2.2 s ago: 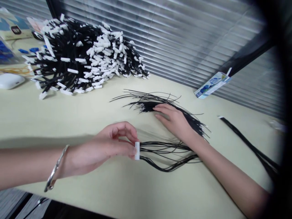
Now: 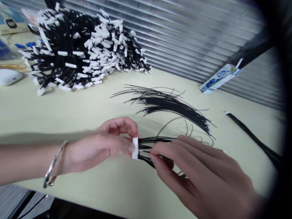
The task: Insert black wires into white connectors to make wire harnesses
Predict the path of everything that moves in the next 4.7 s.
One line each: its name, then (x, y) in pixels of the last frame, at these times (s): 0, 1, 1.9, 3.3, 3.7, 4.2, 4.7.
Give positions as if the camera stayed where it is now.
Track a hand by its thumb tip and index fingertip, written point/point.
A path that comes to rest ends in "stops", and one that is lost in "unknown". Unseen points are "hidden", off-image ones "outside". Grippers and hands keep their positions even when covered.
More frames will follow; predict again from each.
black wire with metal terminals: (162, 158) (161, 158) (168, 159) (172, 160) (166, 161) (163, 164) (156, 157)
left hand: (134, 149)/(135, 136) (135, 151)/(135, 137) (134, 150)/(134, 137) (134, 151)/(135, 137) (135, 151)/(136, 136) (137, 151)/(136, 136) (140, 145)/(135, 135)
right hand: (164, 155)/(166, 177) (162, 160)/(162, 181) (159, 157)/(155, 162) (159, 159)/(155, 163) (163, 159)/(155, 167) (160, 160)/(158, 176) (157, 158)/(146, 156)

